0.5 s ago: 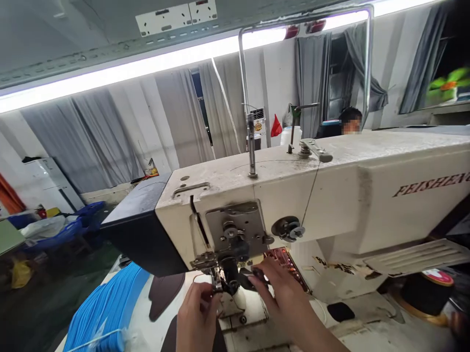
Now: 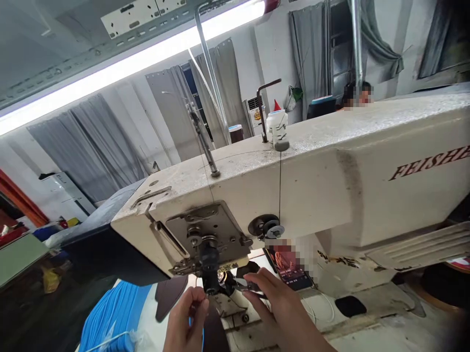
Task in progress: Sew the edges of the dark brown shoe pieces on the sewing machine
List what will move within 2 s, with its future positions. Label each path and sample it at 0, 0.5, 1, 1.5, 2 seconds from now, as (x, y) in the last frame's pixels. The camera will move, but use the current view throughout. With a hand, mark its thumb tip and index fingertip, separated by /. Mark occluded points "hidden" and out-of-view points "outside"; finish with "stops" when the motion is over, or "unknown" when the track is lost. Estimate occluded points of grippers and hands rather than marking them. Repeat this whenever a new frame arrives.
black thread snips: (247, 286) (233, 277) hidden hidden hidden
left hand: (206, 299)/(205, 307) (205, 301)/(203, 314) (190, 300)/(195, 301) (201, 302)/(209, 304) (198, 312)/(203, 308)
right hand: (250, 288)/(244, 279) (239, 279)/(237, 277) (232, 269)/(232, 272) (227, 299)/(217, 287) (228, 284)/(233, 278)

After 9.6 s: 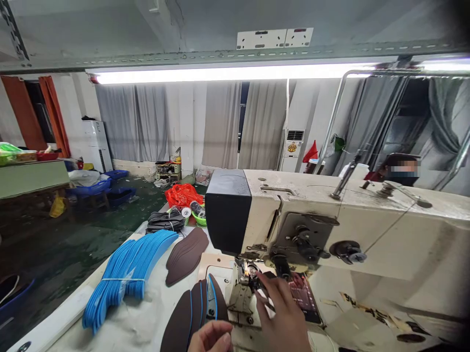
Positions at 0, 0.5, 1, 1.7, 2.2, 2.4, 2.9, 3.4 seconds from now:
dark brown shoe piece: (219, 308) (219, 308) (219, 308) (219, 334) (207, 340) (210, 346) (217, 340) (218, 327)
black thread snips: (261, 292) hidden hidden (269, 340) (279, 318) (256, 334) (245, 326) (249, 327)

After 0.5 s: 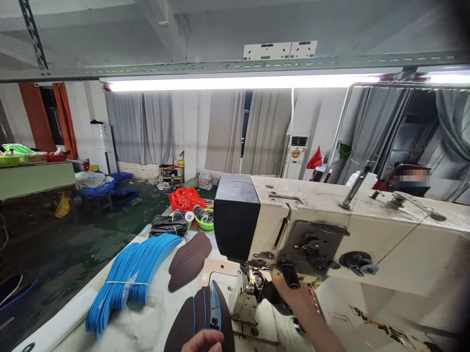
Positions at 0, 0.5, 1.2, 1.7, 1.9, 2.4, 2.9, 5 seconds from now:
dark brown shoe piece: (221, 315) (221, 315) (228, 343) (216, 349) outside (225, 349) (225, 336) (204, 337)
black thread snips: hidden hidden outside (287, 330) (264, 346) (252, 337) (257, 338) hidden

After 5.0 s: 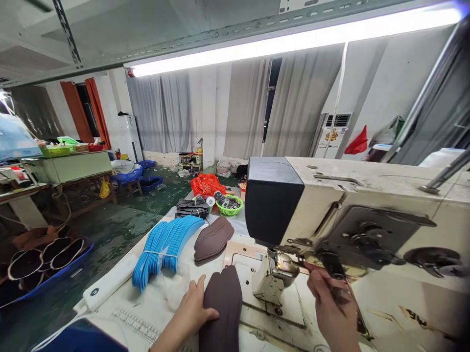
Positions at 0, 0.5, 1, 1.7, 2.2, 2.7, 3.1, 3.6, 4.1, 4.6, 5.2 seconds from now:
dark brown shoe piece: (229, 308) (261, 302) (267, 292) (265, 286) (263, 278) (273, 279) (271, 264) (250, 250) (248, 268) (274, 291) (267, 282)
black thread snips: hidden (311, 300) (307, 292) (309, 290) stops
left hand: (212, 317)/(203, 277) (265, 284)/(261, 275) (266, 279)/(264, 272) (270, 303)/(269, 273) (276, 273)/(266, 256) (282, 282)/(266, 259) (274, 278)/(268, 252) (272, 261)/(262, 253) (269, 258)/(263, 259) (279, 294)/(276, 280) (269, 293)/(266, 262)

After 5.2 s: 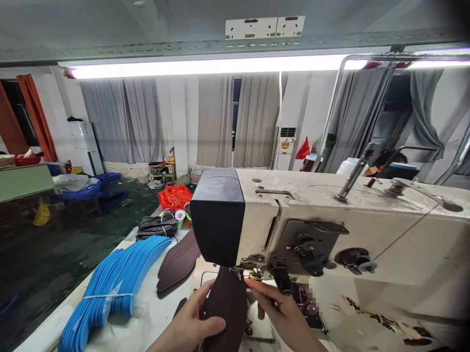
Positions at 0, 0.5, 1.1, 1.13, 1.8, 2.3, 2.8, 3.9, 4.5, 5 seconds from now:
dark brown shoe piece: (226, 308) (227, 289) (233, 280) (233, 281) (228, 275) (182, 258) (179, 261) stops
dark brown shoe piece: hidden hidden hidden hidden hidden (193, 343) (193, 343) (226, 322) (225, 320) (225, 307)
left hand: (228, 323)/(228, 282) (233, 286)/(225, 264) (228, 263)/(226, 263) (228, 262)/(225, 262) (229, 254)/(230, 250) (182, 261)/(180, 256) (181, 349)/(169, 299) (235, 292)/(235, 283) outside/(233, 315) (233, 317)/(233, 296)

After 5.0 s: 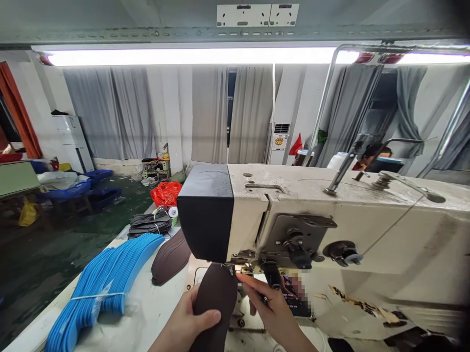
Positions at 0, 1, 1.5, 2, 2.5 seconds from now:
dark brown shoe piece: (216, 303) (226, 292) (215, 272) (197, 293) (208, 315)
left hand: (224, 312)/(224, 291) (230, 305)/(225, 280) (227, 276)/(221, 266) (228, 286)/(223, 288) (224, 305)/(222, 290)

